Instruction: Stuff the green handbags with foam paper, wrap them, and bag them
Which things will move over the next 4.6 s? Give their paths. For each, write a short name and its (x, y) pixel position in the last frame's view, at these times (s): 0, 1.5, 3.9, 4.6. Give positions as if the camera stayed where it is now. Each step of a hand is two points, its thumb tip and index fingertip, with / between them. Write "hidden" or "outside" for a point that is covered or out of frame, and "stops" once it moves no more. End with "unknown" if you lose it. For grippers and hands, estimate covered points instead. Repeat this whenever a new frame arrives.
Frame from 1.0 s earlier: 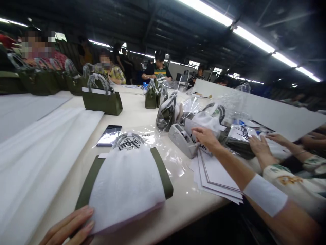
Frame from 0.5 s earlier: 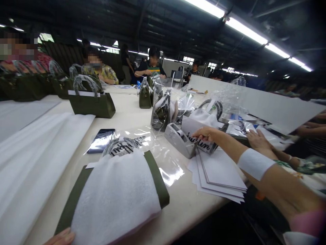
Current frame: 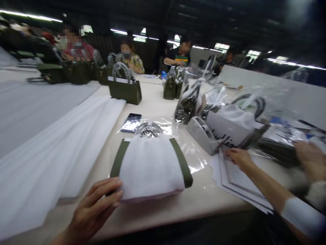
foam-wrapped green handbag: (152, 167) (141, 177) (295, 178) (295, 178)
clear printed plastic bag: (186, 146) (186, 146) (159, 153) (155, 153)
left hand: (114, 199)/(120, 196) (121, 203)/(124, 193) (148, 182)/(149, 179) (142, 177)/(142, 180)
right hand: (222, 147)/(224, 151) (125, 220)/(132, 213) (211, 178)/(209, 163) (181, 172)/(177, 173)

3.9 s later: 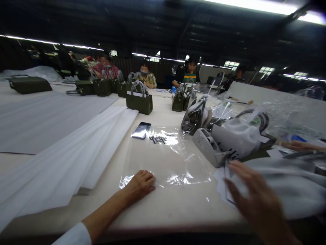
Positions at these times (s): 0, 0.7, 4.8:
foam-wrapped green handbag: (288, 187) (288, 187) (227, 229)
clear printed plastic bag: (166, 158) (162, 158) (149, 156)
left hand: (154, 185)/(155, 182) (149, 179)/(149, 182) (165, 158)/(162, 162)
right hand: (212, 185)/(210, 170) (185, 179)/(181, 179) (245, 184)/(235, 179)

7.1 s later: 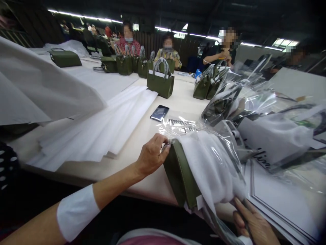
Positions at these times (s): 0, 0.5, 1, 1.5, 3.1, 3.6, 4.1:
foam-wrapped green handbag: (204, 170) (211, 164) (200, 156) (191, 148) (187, 127) (188, 131) (188, 131)
clear printed plastic bag: (199, 140) (199, 143) (190, 145) (184, 146) (178, 130) (177, 135) (177, 135)
white cardboard sheet: (283, 201) (283, 201) (283, 201) (283, 201) (283, 201) (283, 201) (279, 189)
left hand: (168, 146)/(170, 142) (188, 175)/(199, 171) (168, 135)/(166, 129) (160, 171)/(161, 174) (182, 148)/(178, 148) unknown

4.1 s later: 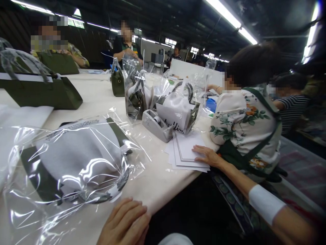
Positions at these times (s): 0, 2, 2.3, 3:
clear printed plastic bag: (76, 170) (82, 167) (78, 160) (81, 172)
white cardboard sheet: (191, 146) hidden hidden (70, 151)
left hand: (141, 225)/(150, 220) (42, 191)/(52, 187) (37, 187)/(49, 184) (46, 193)/(58, 192)

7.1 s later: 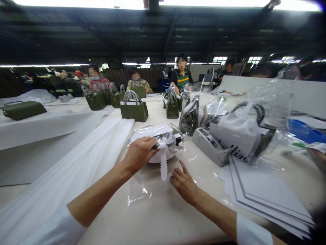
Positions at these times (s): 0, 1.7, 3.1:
foam-wrapped green handbag: (158, 144) (166, 200) (188, 184)
clear printed plastic bag: (155, 160) (160, 202) (187, 176)
white cardboard sheet with brown back: (163, 157) (171, 241) hidden
left hand: (158, 150)/(159, 145) (154, 146)/(152, 143) unknown
right hand: (170, 182)/(169, 182) (191, 142)/(187, 138) (188, 161)/(180, 133)

